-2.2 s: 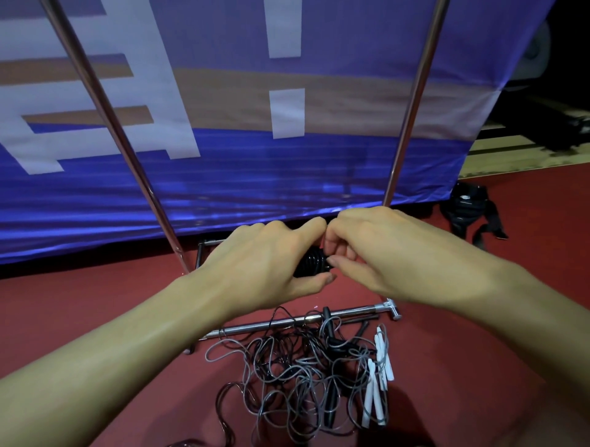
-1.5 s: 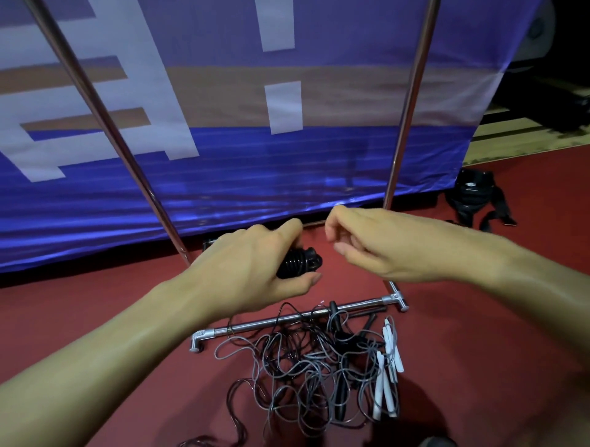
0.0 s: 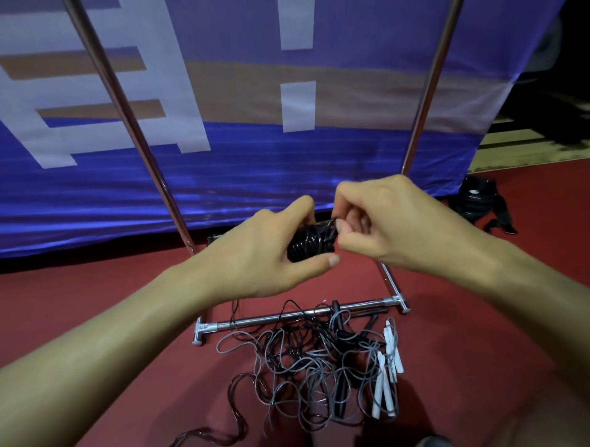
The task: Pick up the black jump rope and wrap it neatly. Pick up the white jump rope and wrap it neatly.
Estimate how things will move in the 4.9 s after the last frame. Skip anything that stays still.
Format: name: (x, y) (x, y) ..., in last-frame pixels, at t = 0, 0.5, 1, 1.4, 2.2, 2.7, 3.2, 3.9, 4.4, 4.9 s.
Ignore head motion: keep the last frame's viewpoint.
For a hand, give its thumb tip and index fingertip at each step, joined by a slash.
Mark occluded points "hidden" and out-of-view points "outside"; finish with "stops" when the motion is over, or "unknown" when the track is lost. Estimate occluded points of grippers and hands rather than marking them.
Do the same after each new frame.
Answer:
black jump rope: (309, 241) (289, 238) (266, 206) (245, 225) (164, 103) outside hidden outside (197, 51) (197, 51)
left hand: (340, 260)/(305, 235) (333, 252)/(306, 219) (317, 217)/(289, 192) (310, 234)/(287, 204) (258, 137)/(238, 139) outside outside outside (240, 249)/(228, 259) (316, 358)/(308, 365)
right hand: (336, 228)/(343, 224) (331, 194)/(352, 205) (328, 129)/(331, 148) (296, 176)/(282, 190) (291, 5)/(288, 21) outside outside outside (316, 237)/(308, 243) (403, 365)/(402, 366)

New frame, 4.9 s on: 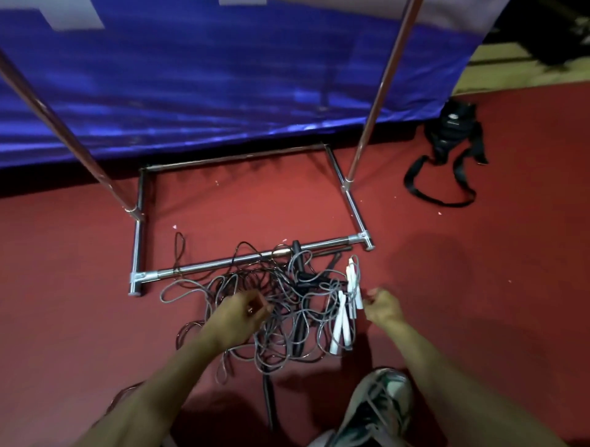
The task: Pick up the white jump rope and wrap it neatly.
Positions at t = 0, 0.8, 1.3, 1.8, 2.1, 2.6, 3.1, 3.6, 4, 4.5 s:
white-handled jump rope with gray cord: (354, 284) (360, 191) (235, 35) (193, 103) (103, 90) (150, 91) (178, 92) (191, 86) (254, 115) (255, 107)
left hand: (270, 309)/(261, 317) (341, 215)/(334, 219) (256, 56)/(267, 55) (234, 187)/(248, 161) (141, 151)/(131, 154) (183, 122)/(158, 158) (202, 131)/(184, 160) (217, 138)/(204, 165) (282, 176)/(280, 165) (277, 171)/(272, 166)
right hand: (363, 304)/(363, 305) (349, 216)/(347, 230) (301, 98)/(301, 53) (220, 139)/(238, 180) (299, 155)/(323, 183) (301, 154)/(342, 183) (259, 150)/(314, 174) (256, 141)/(291, 175) (254, 144)/(283, 178) (276, 137)/(302, 167)

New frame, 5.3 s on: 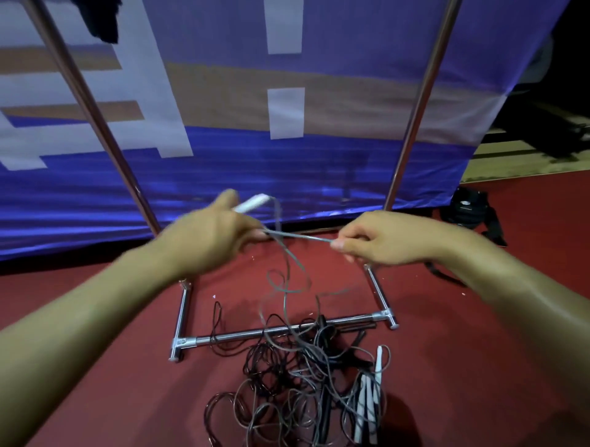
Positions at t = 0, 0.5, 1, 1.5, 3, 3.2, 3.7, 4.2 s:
white-handled jump rope with gray cord: (251, 205) (263, 210) (227, 207) (214, 203) (234, 208) (257, 216) (277, 212) (292, 221)
left hand: (263, 234)/(254, 242) (274, 255)/(265, 264) (241, 243)/(232, 249) (230, 247)/(229, 240) (252, 270)/(255, 202) (287, 253)/(268, 260) (302, 268)/(310, 250) (310, 270)/(309, 246)
right hand: (327, 240)/(351, 259) (312, 240)/(332, 262) (331, 247)/(356, 266) (333, 240)/(357, 260) (302, 249)/(322, 270) (284, 247)/(303, 270) (299, 237)/(308, 260) (303, 240)/(316, 264)

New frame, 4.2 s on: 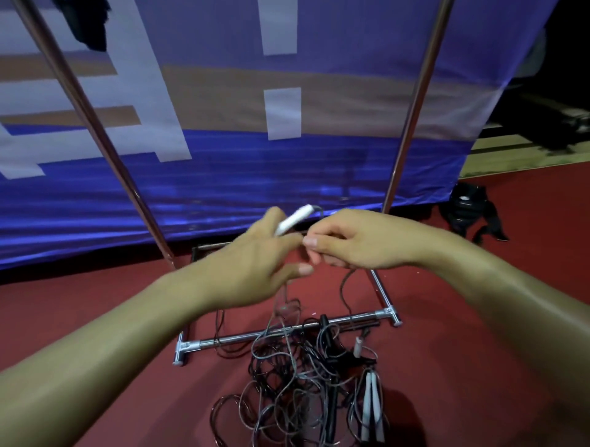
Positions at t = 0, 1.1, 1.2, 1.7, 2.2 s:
white-handled jump rope with gray cord: (293, 220) (216, 195) (218, 200) (299, 262) (286, 245)
left hand: (313, 269)/(311, 245) (240, 225)/(232, 215) (231, 212)/(223, 184) (314, 254)/(315, 253) (296, 227)/(306, 212)
right hand: (305, 239)/(319, 263) (329, 226)/(341, 243) (327, 205)/(328, 220) (314, 186)/(300, 189) (295, 194)/(274, 206)

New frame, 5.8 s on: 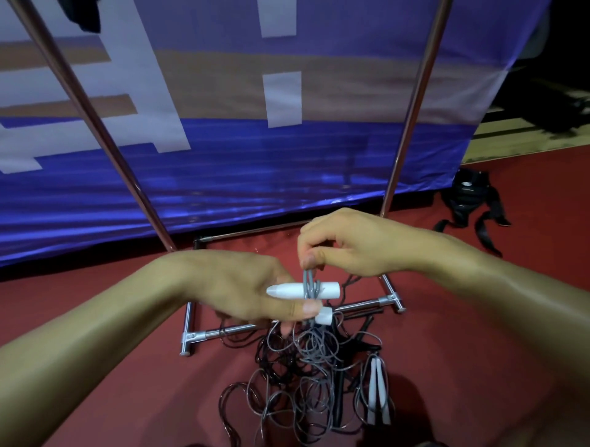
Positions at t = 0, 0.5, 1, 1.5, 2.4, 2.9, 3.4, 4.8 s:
white-handled jump rope with gray cord: (306, 292) (297, 259) (312, 285) (296, 238) (278, 241) (303, 273) (285, 233) (293, 281)
right hand: (295, 258)/(303, 270) (298, 240)/(301, 261) (289, 249)/(298, 254) (303, 250)/(291, 259) (296, 247)/(302, 269) (301, 262)/(314, 273) (302, 224)/(302, 228) (292, 241)/(313, 249)

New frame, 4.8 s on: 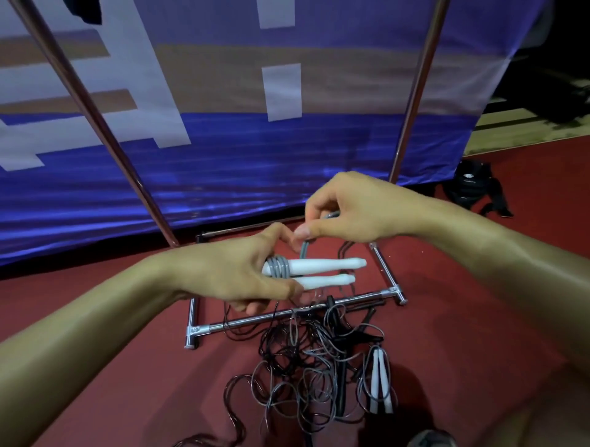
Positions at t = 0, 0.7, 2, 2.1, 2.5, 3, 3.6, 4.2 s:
white-handled jump rope with gray cord: (295, 271) (280, 233) (305, 268) (307, 270) (284, 243) (279, 239) (279, 219) (277, 216)
left hand: (302, 296)/(301, 263) (292, 199)/(294, 246) (317, 278)/(322, 258) (321, 286)/(313, 288) (293, 267)/(288, 261) (291, 208)/(302, 251) (283, 200)/(296, 233) (281, 194)/(287, 212)
right hand: (293, 232)/(314, 239) (313, 240)/(280, 225) (298, 222)/(319, 235) (290, 227)/(316, 239) (309, 227)/(307, 253) (305, 246)/(276, 228) (309, 229)/(293, 267) (318, 234)/(322, 272)

